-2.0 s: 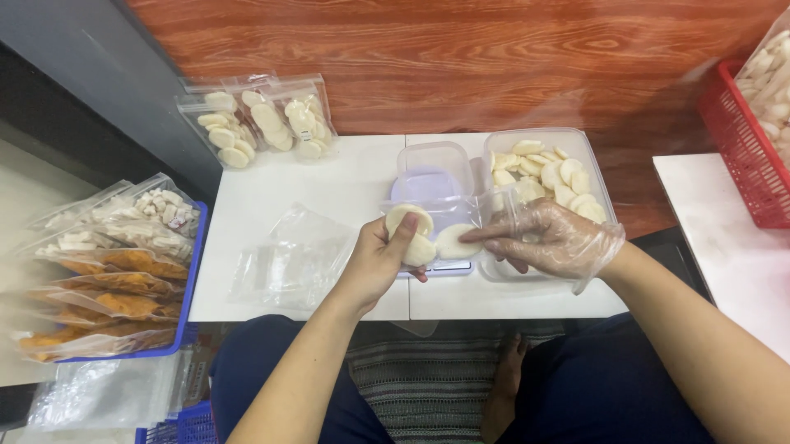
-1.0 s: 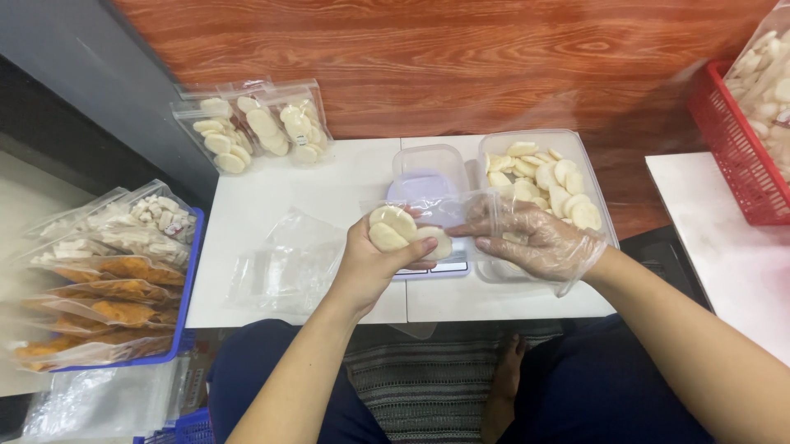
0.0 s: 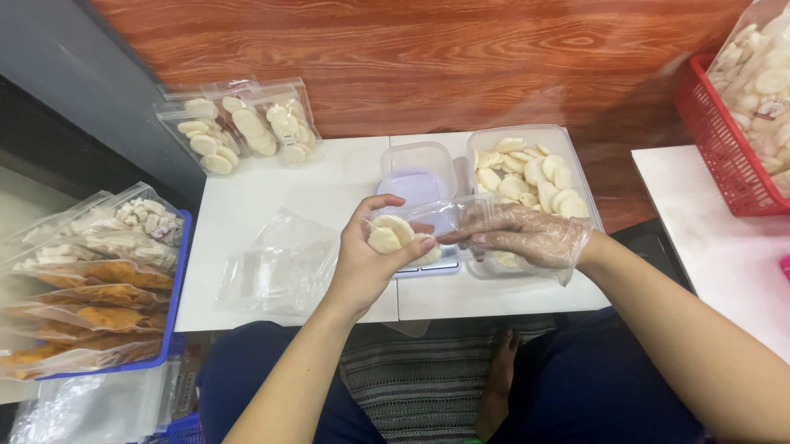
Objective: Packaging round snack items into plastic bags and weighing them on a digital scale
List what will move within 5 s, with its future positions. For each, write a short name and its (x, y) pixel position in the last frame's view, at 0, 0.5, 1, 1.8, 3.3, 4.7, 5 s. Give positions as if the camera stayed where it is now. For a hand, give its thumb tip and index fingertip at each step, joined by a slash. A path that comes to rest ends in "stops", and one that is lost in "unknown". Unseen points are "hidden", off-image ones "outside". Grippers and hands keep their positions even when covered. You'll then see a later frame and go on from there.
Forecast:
clear zip bag with round snacks: (427, 229) (383, 184) (382, 181) (413, 206) (420, 211) (436, 236) (430, 229)
round white snack slice: (423, 250) (373, 218) (371, 217) (409, 233) (415, 237) (425, 254) hidden
round white snack slice: hidden hidden hidden (509, 181) (472, 190) (461, 246) (454, 229)
left hand: (432, 246)/(404, 204) (370, 203)/(344, 189) (364, 202)/(345, 190) (412, 222)/(384, 207) (421, 228)/(392, 208) (433, 252)/(410, 220) (440, 252)/(415, 219)
right hand: (475, 236)/(442, 239) (514, 214)/(512, 207) (544, 253)/(544, 241) (510, 185)/(522, 177) (494, 189)/(487, 163) (487, 258)/(471, 249) (468, 230)/(457, 217)

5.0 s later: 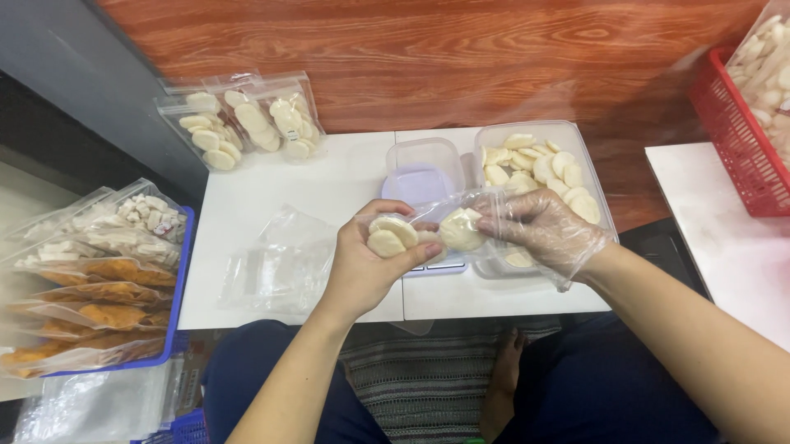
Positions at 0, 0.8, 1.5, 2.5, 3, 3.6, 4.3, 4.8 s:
clear zip bag with round snacks: (437, 229) (438, 236) (440, 230) (445, 215) (455, 242) (433, 228) (440, 238) (437, 244)
round white snack slice: (462, 229) (437, 238) (432, 230) (440, 221) (441, 256) (427, 240) (431, 248) (421, 257)
left hand: (448, 254)/(421, 219) (439, 261)/(421, 221) (440, 255)/(423, 230) (442, 248)/(429, 219) (446, 274)/(443, 254) (447, 259)/(434, 250) (450, 269)/(440, 249) (449, 273)/(439, 264)
right hand: (476, 231)/(465, 216) (459, 240)/(459, 230) (458, 234)/(466, 229) (485, 214)/(468, 208) (516, 178)/(493, 204) (574, 199)/(552, 186) (544, 200)/(541, 185) (545, 180)/(535, 165)

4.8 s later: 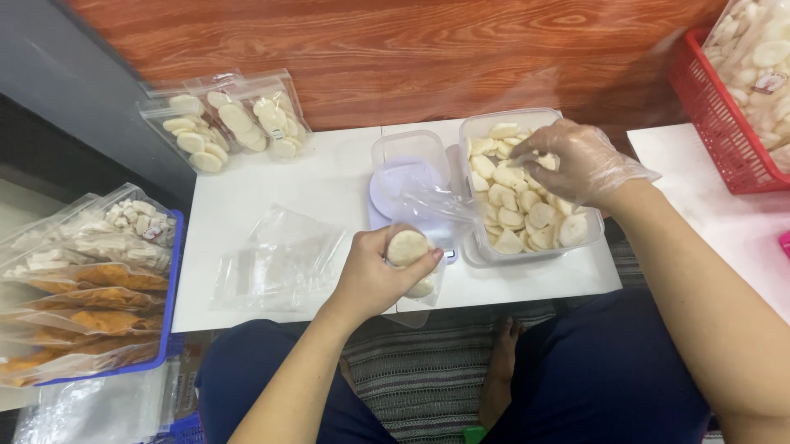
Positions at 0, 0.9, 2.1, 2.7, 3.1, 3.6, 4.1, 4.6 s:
clear zip bag with round snacks: (422, 234) (429, 240) (428, 237) (431, 237) (429, 241) (435, 274) (439, 269) (431, 291)
oval white snack slice: (543, 160) (478, 195) (481, 199) hidden hidden hidden (463, 210) (457, 256)
left hand: (435, 262)/(425, 254) (433, 264)/(430, 259) (431, 261)/(426, 255) (434, 256)/(427, 251) (435, 264)/(428, 218) (456, 275)/(455, 234) (456, 271)/(449, 237) (466, 276)/(454, 236)
right hand: (528, 167)/(518, 153) (496, 185)/(494, 158) (493, 189)/(486, 170) (471, 217)/(461, 209) (463, 241)/(450, 236) (456, 248)/(449, 254) (465, 195)/(465, 179) (463, 251)/(449, 231)

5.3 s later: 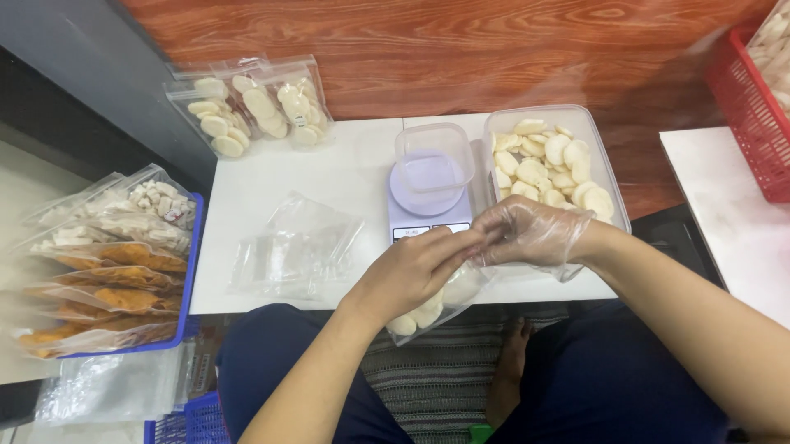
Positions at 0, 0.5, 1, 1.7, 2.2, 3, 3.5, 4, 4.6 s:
clear zip bag with round snacks: (439, 294) (434, 276) (420, 266) (443, 248) (446, 229) (448, 240) (442, 246) (442, 236) (438, 157)
oval white snack slice: (460, 286) (451, 268) (425, 268) (463, 228) (458, 216) (451, 235) (442, 235) (436, 234) hidden
left hand: (467, 250)/(489, 233) (443, 230)/(461, 206) (405, 209)/(406, 189) (455, 278)/(439, 236) (457, 268)/(436, 227) (460, 264)/(446, 238) (465, 255)/(451, 236) (462, 262)/(445, 230) (395, 216)/(360, 181)
right hand: (471, 272)/(461, 260) (462, 251)/(454, 241) (447, 245)/(433, 245) (488, 224)/(466, 209) (476, 213)/(470, 196) (472, 234)/(459, 230) (468, 236)/(455, 231) (460, 242)/(449, 241) (463, 149)/(461, 144)

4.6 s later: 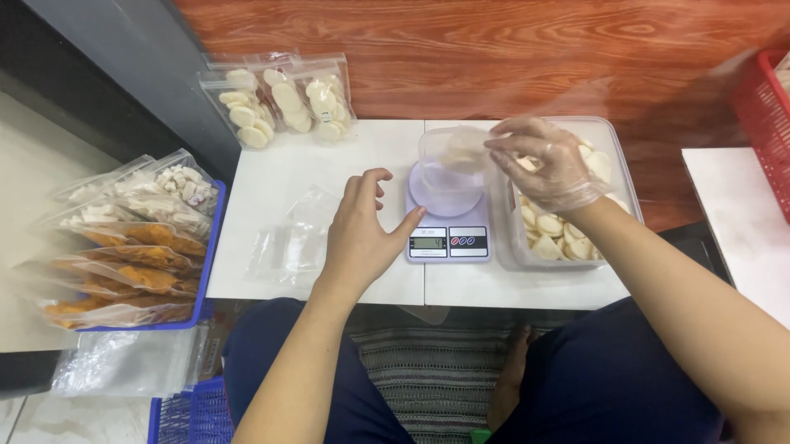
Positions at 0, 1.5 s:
clear zip bag with round snacks: (464, 158) (449, 174)
left hand: (420, 213)/(387, 177) (374, 181)/(417, 184)
right hand: (489, 152)/(488, 147) (476, 181)/(464, 171)

